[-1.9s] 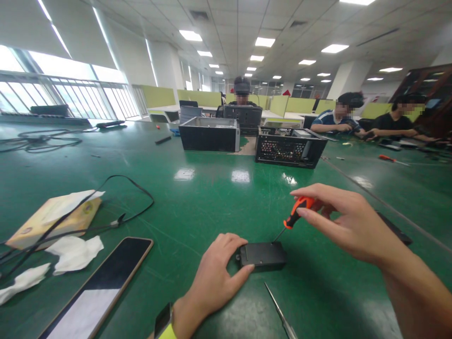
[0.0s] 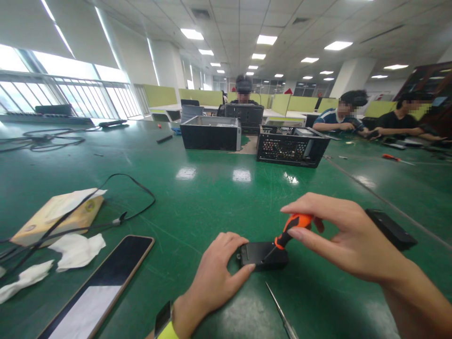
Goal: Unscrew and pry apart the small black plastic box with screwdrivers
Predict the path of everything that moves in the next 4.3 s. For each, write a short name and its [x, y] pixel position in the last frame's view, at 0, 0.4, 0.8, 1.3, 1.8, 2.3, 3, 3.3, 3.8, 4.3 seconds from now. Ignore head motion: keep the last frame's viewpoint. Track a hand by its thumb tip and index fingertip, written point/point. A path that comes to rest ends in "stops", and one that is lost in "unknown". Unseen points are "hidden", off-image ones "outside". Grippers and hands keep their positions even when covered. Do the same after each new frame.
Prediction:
orange and black screwdriver: [286, 236] [287, 234] [302, 222] [298, 235] stops
clear-handled tester screwdriver: [284, 317] [284, 317] [284, 317] [284, 317] [283, 315] [292, 307] [286, 307] [285, 309] [277, 308] [287, 305]
right hand: [293, 229]/[284, 219] [294, 224]/[289, 214] [310, 221]/[312, 219] [304, 242]/[305, 236] outside [304, 325]/[318, 338] [276, 284]/[291, 307] [274, 287]/[291, 306] [278, 335]/[270, 315] outside/[274, 315]

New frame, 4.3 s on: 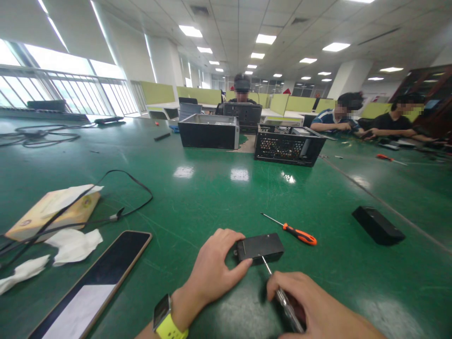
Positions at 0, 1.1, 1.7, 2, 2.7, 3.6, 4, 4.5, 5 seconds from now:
orange and black screwdriver: [293, 232] [293, 232] [293, 232] [293, 232] [293, 232] [294, 231] [308, 232] stops
clear-handled tester screwdriver: [282, 297] [284, 306] [280, 308] stops
small black plastic box: [259, 248] [259, 247] [267, 253] [314, 209] [353, 214] stops
small black plastic box: [379, 225] [379, 225] [379, 225] [379, 225] [377, 220] [255, 247] [256, 249] stops
left hand: [246, 259]/[246, 243] [249, 260]/[249, 239] [251, 263]/[253, 243] [242, 250]/[239, 222] [240, 247]/[240, 228] [247, 255]/[245, 239] [248, 257]/[245, 243] stops
right hand: outside/[269, 306] outside [273, 269]/[271, 235] [312, 220]/[322, 214] [377, 221]/[392, 225] [296, 238]/[297, 228] [320, 225]/[315, 224] [321, 232]/[319, 228] [320, 233]/[318, 228]

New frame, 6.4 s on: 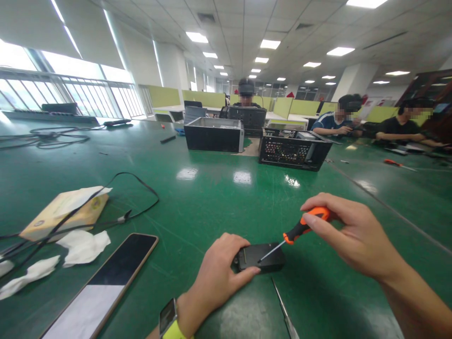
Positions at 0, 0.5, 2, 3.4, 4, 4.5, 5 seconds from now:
orange and black screwdriver: [296, 232] [293, 233] [306, 241] stops
clear-handled tester screwdriver: [286, 315] [286, 315] [286, 315] [281, 301] [281, 299] [292, 320] [292, 326]
right hand: [307, 216]/[304, 215] [299, 220]/[299, 221] [295, 288]/[314, 296] [274, 271]/[270, 300] [283, 318]/[278, 318] outside outside

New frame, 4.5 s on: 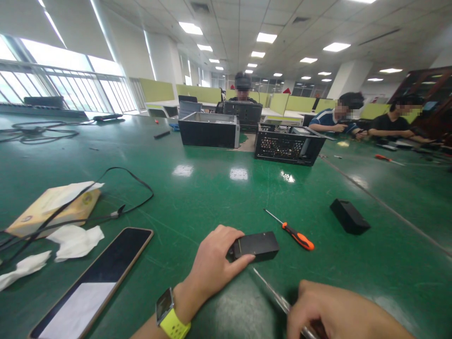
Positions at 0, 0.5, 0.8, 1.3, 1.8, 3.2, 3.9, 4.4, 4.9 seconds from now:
clear-handled tester screwdriver: [284, 303] [284, 308] [284, 304] [284, 304] [284, 304] [284, 304] [289, 303] [295, 305] [297, 306]
small black plastic box: [350, 216] [350, 216] [350, 216] [350, 216] [350, 216] [259, 247] stops
small black plastic box: [254, 247] [256, 247] [257, 248] [350, 196] [373, 216] stops
left hand: [251, 256]/[246, 239] [250, 256]/[246, 239] [253, 260]/[248, 241] [241, 243]/[239, 224] [239, 242]/[241, 230] [248, 258]/[247, 226] [249, 254]/[248, 239] stops
right hand: outside outside [271, 264]/[269, 237] [345, 206]/[362, 204] [368, 217]/[381, 223] [269, 264]/[264, 241] [301, 330]/[303, 322] [311, 323]/[306, 322] [314, 321]/[310, 320]

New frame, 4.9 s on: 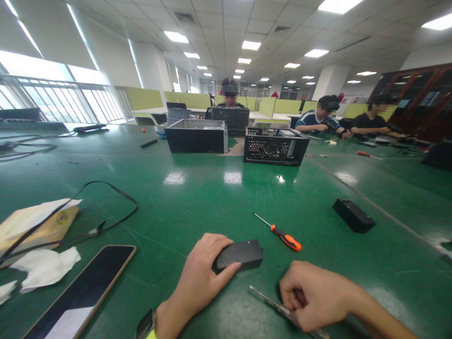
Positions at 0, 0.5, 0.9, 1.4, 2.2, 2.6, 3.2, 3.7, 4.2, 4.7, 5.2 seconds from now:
orange and black screwdriver: [280, 234] [280, 234] [280, 234] [280, 234] [281, 235] [293, 226] [292, 233] [272, 219] [262, 230] [256, 232] [278, 211]
clear-handled tester screwdriver: [284, 312] [284, 311] [284, 311] [294, 281] [288, 289] stops
right hand: [303, 325]/[299, 324] [301, 324]/[296, 323] [302, 324]/[298, 323] [296, 289]/[292, 282] [282, 250]/[288, 249] [303, 227]/[296, 223] [305, 232]/[298, 227] [271, 209]/[286, 221] [267, 210]/[271, 219] [259, 219]/[261, 222] [286, 219]/[291, 219]

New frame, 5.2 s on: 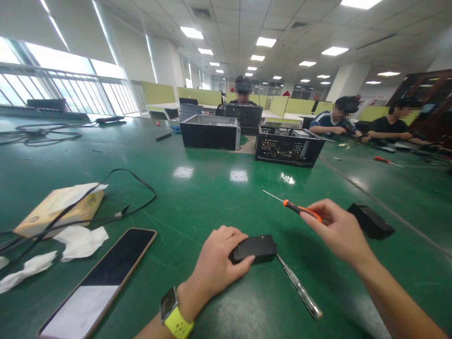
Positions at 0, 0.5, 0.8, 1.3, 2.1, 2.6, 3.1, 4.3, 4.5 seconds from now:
orange and black screwdriver: [295, 208] [292, 230] stops
clear-handled tester screwdriver: [299, 287] [300, 287] [311, 275] [293, 290] [274, 280] [278, 279] [275, 279] [306, 313] [306, 313]
small black plastic box: [254, 250] [254, 250] [253, 248] [253, 248] [254, 248] [255, 248] [255, 246] [266, 270] [268, 273]
left hand: [249, 258]/[250, 243] [250, 256]/[249, 242] [250, 252]/[249, 238] [250, 253]/[248, 239] [253, 256]/[251, 242] [254, 258]/[250, 242] [254, 257]/[250, 241] [265, 284]/[263, 258] [266, 285]/[266, 251]
right hand: [302, 216]/[306, 218] [295, 273]/[309, 279] [307, 281]/[324, 287] [298, 301]/[312, 303] [275, 289]/[273, 282] [281, 287]/[269, 274] [285, 301]/[291, 320] [275, 299]/[270, 243] [280, 287]/[273, 256]

